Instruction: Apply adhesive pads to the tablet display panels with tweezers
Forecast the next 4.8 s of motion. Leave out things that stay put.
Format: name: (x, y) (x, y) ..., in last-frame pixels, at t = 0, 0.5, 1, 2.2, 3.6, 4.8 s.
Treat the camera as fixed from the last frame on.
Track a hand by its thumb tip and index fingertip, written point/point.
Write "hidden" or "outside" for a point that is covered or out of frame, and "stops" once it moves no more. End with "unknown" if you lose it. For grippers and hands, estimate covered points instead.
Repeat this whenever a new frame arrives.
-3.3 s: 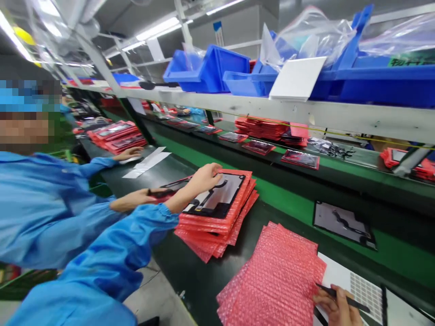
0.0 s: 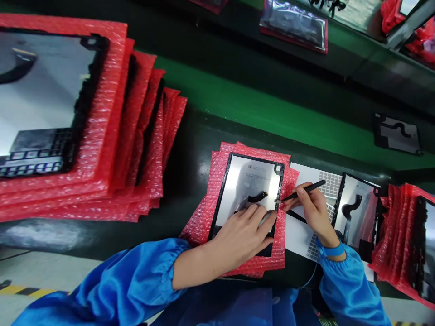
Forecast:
black tweezers: (304, 190) (300, 185) (299, 185) (345, 241) (348, 235) (252, 169)
left hand: (270, 237)/(274, 212) (273, 236)/(275, 205) (275, 234)/(276, 199) (283, 282)/(293, 246) (251, 241)/(259, 221) (256, 249)/(255, 205)
right hand: (298, 188)/(295, 194) (294, 182)/(290, 188) (292, 183)/(289, 188) (334, 236)/(329, 232) (341, 229)/(337, 230) (240, 165)/(243, 172)

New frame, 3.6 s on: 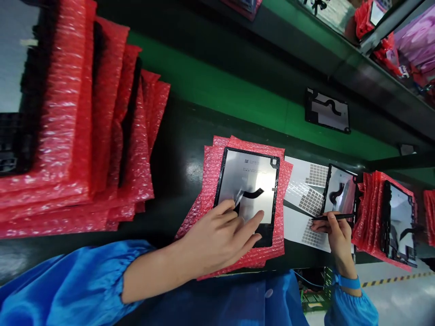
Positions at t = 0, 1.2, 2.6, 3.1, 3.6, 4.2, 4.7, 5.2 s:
black tweezers: (334, 216) (250, 163) (301, 185) hidden hidden (321, 189) (339, 189) (326, 194)
tablet display panel with flex cable: (247, 196) (247, 196) (251, 197) outside outside outside stops
tablet display panel with flex cable: (328, 110) (328, 110) (328, 110) (328, 110) (328, 110) (266, 76) (232, 198) (246, 204)
red bubble wrap sleeve: (246, 202) (246, 202) (249, 203) outside outside outside stops
left hand: (255, 232)/(260, 212) (257, 240)/(253, 199) (225, 178)/(220, 155) unknown
right hand: (328, 212)/(325, 214) (237, 159)/(239, 166) (301, 184)/(295, 182) unknown

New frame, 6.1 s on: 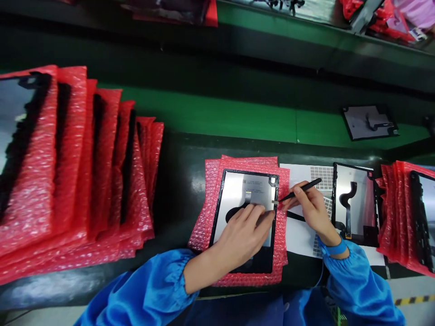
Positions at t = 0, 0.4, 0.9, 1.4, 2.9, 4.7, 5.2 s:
black tweezers: (300, 190) (296, 196) (298, 195) (347, 237) (251, 183) (315, 189) (314, 189)
tablet display panel with flex cable: (245, 220) (245, 220) (245, 220) (245, 220) (245, 220) (226, 217) outside
red bubble wrap sleeve: (245, 225) (245, 225) (245, 225) (245, 225) (245, 225) (234, 220) (11, 160)
left hand: (266, 224)/(273, 212) (261, 224)/(273, 214) (265, 224)/(272, 210) (295, 271)/(302, 244) (259, 262)/(253, 209) (153, 209)/(142, 178) outside
right hand: (297, 188)/(294, 194) (288, 195)/(287, 200) (293, 193)/(290, 198) (341, 235)/(337, 232) (241, 181)/(243, 187) (315, 189)/(310, 184) unknown

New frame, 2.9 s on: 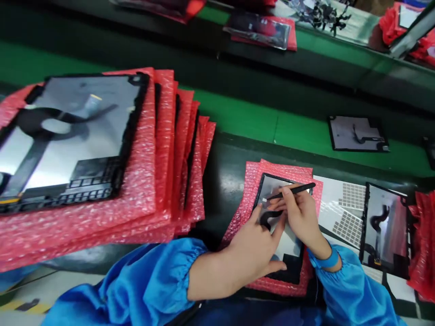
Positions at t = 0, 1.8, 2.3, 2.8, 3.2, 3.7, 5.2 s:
black tweezers: (291, 191) (345, 206) (345, 206) (346, 206) (349, 208) (372, 209) (372, 217)
tablet display panel with flex cable: (279, 226) (278, 240) (47, 122) (45, 129) (43, 135) stops
tablet display panel with flex cable: (358, 134) (358, 134) (358, 134) (358, 134) (329, 121) hidden (280, 216)
red bubble wrap sleeve: (279, 231) (276, 227) (97, 141) (86, 142) (77, 142) stops
left hand: (285, 270)/(282, 216) (238, 205)/(238, 177) outside (224, 67)/(214, 61) (281, 113)/(273, 110) unknown
right hand: (284, 188)/(280, 193) (347, 206)/(339, 200) unknown

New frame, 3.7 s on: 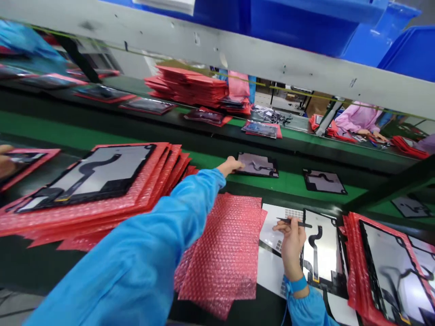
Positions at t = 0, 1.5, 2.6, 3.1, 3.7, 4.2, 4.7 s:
black tweezers: (294, 222) (299, 230) (267, 216) (309, 262) (310, 269) (307, 255) (232, 206)
right hand: (295, 217)/(289, 219) (293, 226)/(292, 231) (260, 214)/(262, 221) (302, 255)/(301, 259) (299, 265)/(299, 271) (302, 249)/(300, 257) (224, 202)/(227, 211)

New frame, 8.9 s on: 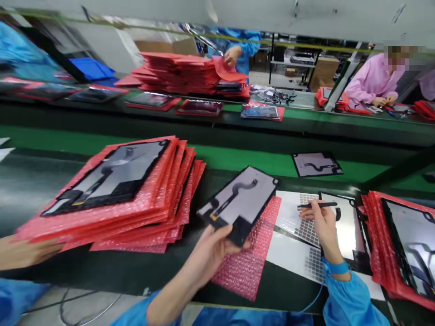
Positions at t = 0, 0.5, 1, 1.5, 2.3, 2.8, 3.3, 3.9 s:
black tweezers: (317, 206) (321, 213) (315, 198) (315, 198) (282, 213) (281, 213) (306, 219) (331, 258)
tablet display panel with flex cable: (239, 204) (240, 236) (240, 236) (241, 235) (241, 229) stops
left hand: (238, 223)/(236, 219) (231, 279)/(229, 294) (226, 236)/(236, 215) (223, 233)/(237, 213) (259, 244)/(263, 227) (260, 245)/(264, 223) (262, 244)/(265, 224) (290, 303)/(295, 263)
right hand: (313, 199)/(310, 202) (315, 208)/(314, 211) (308, 196)/(309, 202) (310, 194)/(312, 200) (275, 211)/(276, 217) (274, 210)/(275, 217) (300, 215)/(299, 221) (321, 252)/(321, 256)

